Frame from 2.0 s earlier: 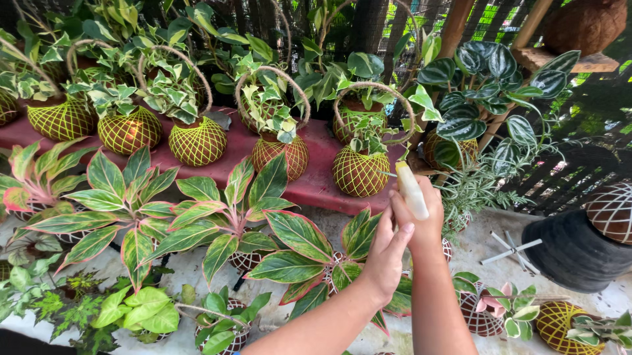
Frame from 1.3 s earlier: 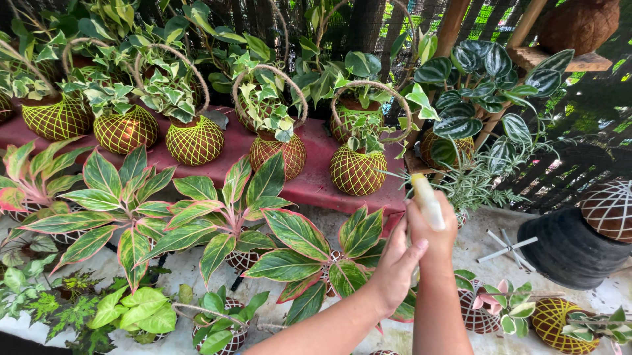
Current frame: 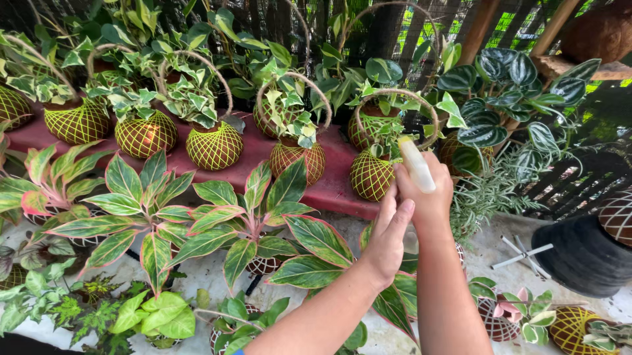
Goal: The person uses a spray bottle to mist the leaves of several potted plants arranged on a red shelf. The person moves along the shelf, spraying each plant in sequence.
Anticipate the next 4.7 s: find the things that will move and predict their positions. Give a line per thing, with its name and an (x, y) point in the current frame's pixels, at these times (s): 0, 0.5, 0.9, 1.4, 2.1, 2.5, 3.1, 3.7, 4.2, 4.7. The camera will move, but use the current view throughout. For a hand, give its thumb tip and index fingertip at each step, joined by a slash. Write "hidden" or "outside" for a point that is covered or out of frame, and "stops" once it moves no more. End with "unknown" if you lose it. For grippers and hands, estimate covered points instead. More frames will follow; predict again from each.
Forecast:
clear spray bottle with white head and yellow nozzle: (418, 176) (390, 168) (362, 163) (360, 165) (362, 156) (350, 170) (365, 180) (407, 183) (420, 190) (424, 195)
left hand: (409, 202)/(404, 175) (373, 188)/(375, 168) (350, 183)/(353, 163) (343, 182)/(353, 166) (334, 177)/(344, 154) (335, 186)/(341, 169) (344, 192)/(350, 175) (386, 200)/(385, 181) (402, 206)/(395, 182) (404, 214)/(402, 187)
right hand: (397, 167)/(412, 164) (373, 159)/(386, 155) (344, 160)/(358, 158) (345, 159)/(358, 161) (345, 143)/(359, 138) (331, 167)/(343, 164) (346, 172)/(358, 169) (389, 171)/(401, 161) (401, 176)/(411, 170) (405, 184)/(416, 177)

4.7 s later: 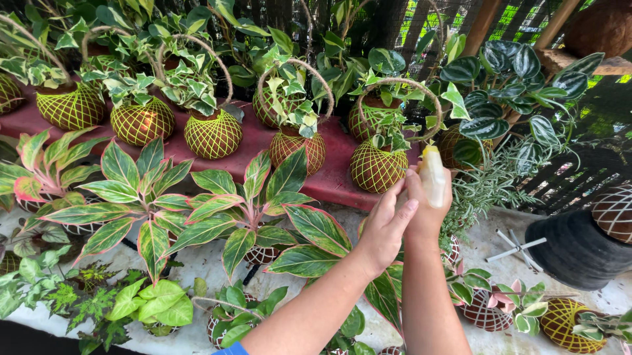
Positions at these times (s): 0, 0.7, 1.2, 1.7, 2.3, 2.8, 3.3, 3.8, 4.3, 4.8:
clear spray bottle with white head and yellow nozzle: (432, 183) (386, 182) (335, 182) (323, 175) (283, 172) (256, 198) (271, 224) (234, 201) (270, 175) (247, 163)
left hand: (414, 202)/(410, 175) (380, 201)/(369, 176) (330, 202)/(328, 178) (306, 201)/(309, 182) (244, 199)/(263, 174) (217, 225)/(243, 198) (244, 249)/(253, 209) (251, 205)/(238, 176) (278, 176)/(272, 164) (258, 163)/(247, 158)
right hand: (412, 172)/(422, 166) (365, 177)/(376, 170) (316, 182)/(326, 170) (304, 173)/(311, 163) (266, 159)/(276, 153) (250, 187)/(259, 183) (252, 212)/(269, 204) (219, 238)/(263, 189) (259, 233)/(284, 203) (242, 223)/(265, 192)

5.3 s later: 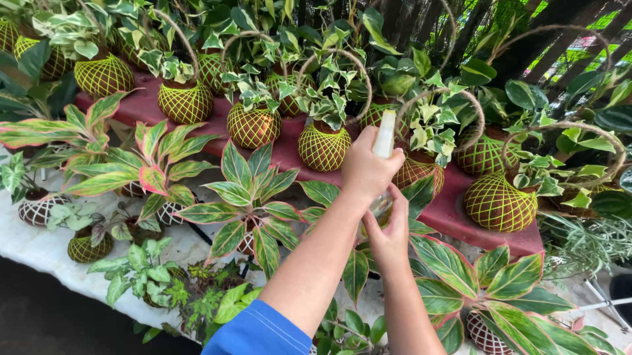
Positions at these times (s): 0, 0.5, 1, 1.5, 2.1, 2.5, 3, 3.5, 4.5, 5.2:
clear spray bottle with white head and yellow nozzle: (383, 147) (374, 123) (350, 74) (348, 56) (353, 94) (367, 123) (386, 123) (353, 90) (315, 156) (305, 157)
left hand: (401, 151)/(385, 142) (391, 130)/(383, 121) (368, 75)/(358, 79) (368, 58)/(357, 56) (375, 94)/(362, 93) (386, 129)/(369, 126) (406, 127)/(396, 116) (373, 87)/(362, 83) (336, 152)/(327, 149) (324, 154)/(312, 152)
right hand: (363, 213)/(387, 185) (351, 187)/(377, 163) (342, 144)/(365, 116) (340, 127)/(363, 99) (339, 159)/(362, 133) (345, 182)/(364, 161) (357, 178)/(380, 157) (344, 156)/(367, 125) (319, 219)/(337, 183) (308, 222)/(327, 184)

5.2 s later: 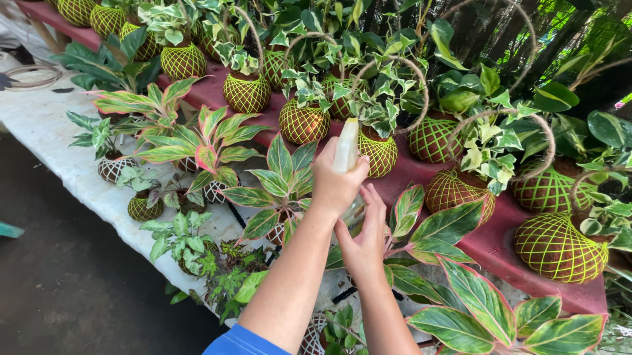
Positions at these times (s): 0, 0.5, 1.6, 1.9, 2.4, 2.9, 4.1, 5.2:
clear spray bottle with white head and yellow nozzle: (346, 158) (338, 175) (306, 173) (280, 167) (236, 126) (258, 127) (266, 140) (279, 115)
left hand: (364, 157)/(353, 154) (358, 175)/(344, 171) (320, 176)/(309, 162) (289, 174)/(281, 160) (250, 128)/(242, 131) (265, 126)/(257, 125) (195, 133)/(206, 114) (202, 136)/(215, 121)
right hand: (336, 221)/(362, 188) (327, 240)/(353, 205) (282, 239)/(314, 207) (249, 229)/(285, 204) (223, 197)/(249, 168) (242, 184)/(269, 157) (261, 126)/(277, 114) (276, 98)/(289, 92)

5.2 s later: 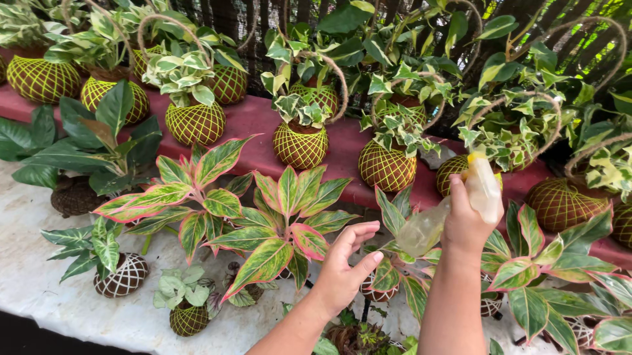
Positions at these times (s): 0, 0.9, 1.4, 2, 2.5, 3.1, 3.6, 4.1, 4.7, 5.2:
clear spray bottle with white head and yellow nozzle: (469, 200) (469, 184) (470, 151) (461, 162) (454, 182) (405, 169) (378, 159) (365, 160) (391, 162) (388, 172)
left hand: (381, 256)/(378, 226) (386, 260)/(384, 232) (383, 265)/(381, 236) (387, 266)/(386, 238) (390, 267)/(389, 241) (387, 266)/(386, 242) (369, 261)/(366, 237) (366, 259)/(363, 236) (370, 260)/(368, 236) (371, 261)/(370, 236)
right hand: (454, 178)/(472, 167) (450, 163)/(465, 152) (454, 132)/(472, 122) (441, 143)/(454, 138) (437, 168)/(448, 164) (387, 162)/(401, 148) (360, 151)/(372, 141) (348, 156)/(361, 145) (374, 152)/(389, 142) (374, 159)/(384, 149)

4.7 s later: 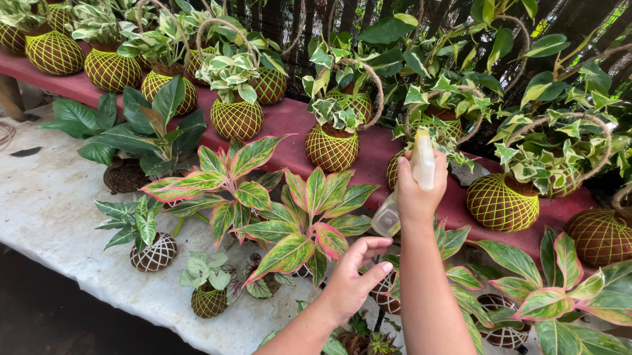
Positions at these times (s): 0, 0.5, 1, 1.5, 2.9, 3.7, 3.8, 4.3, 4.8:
clear spray bottle with white head and yellow nozzle: (419, 173) (415, 183) (382, 174) (362, 166) (383, 197) (359, 171) (359, 165) (365, 155) (355, 147)
left hand: (388, 268)/(389, 244) (390, 268)/(390, 244) (378, 265)/(378, 242) (362, 263)/(360, 238) (372, 267)/(370, 244) (352, 258)/(349, 234) stops
right hand: (402, 161)/(419, 153) (402, 168)/(413, 159) (365, 165)/(377, 156) (345, 160)/(358, 152) (364, 189)/(374, 182) (339, 163)/(352, 151) (340, 155)/(352, 145) (349, 143)/(363, 136) (338, 142)/(352, 134)

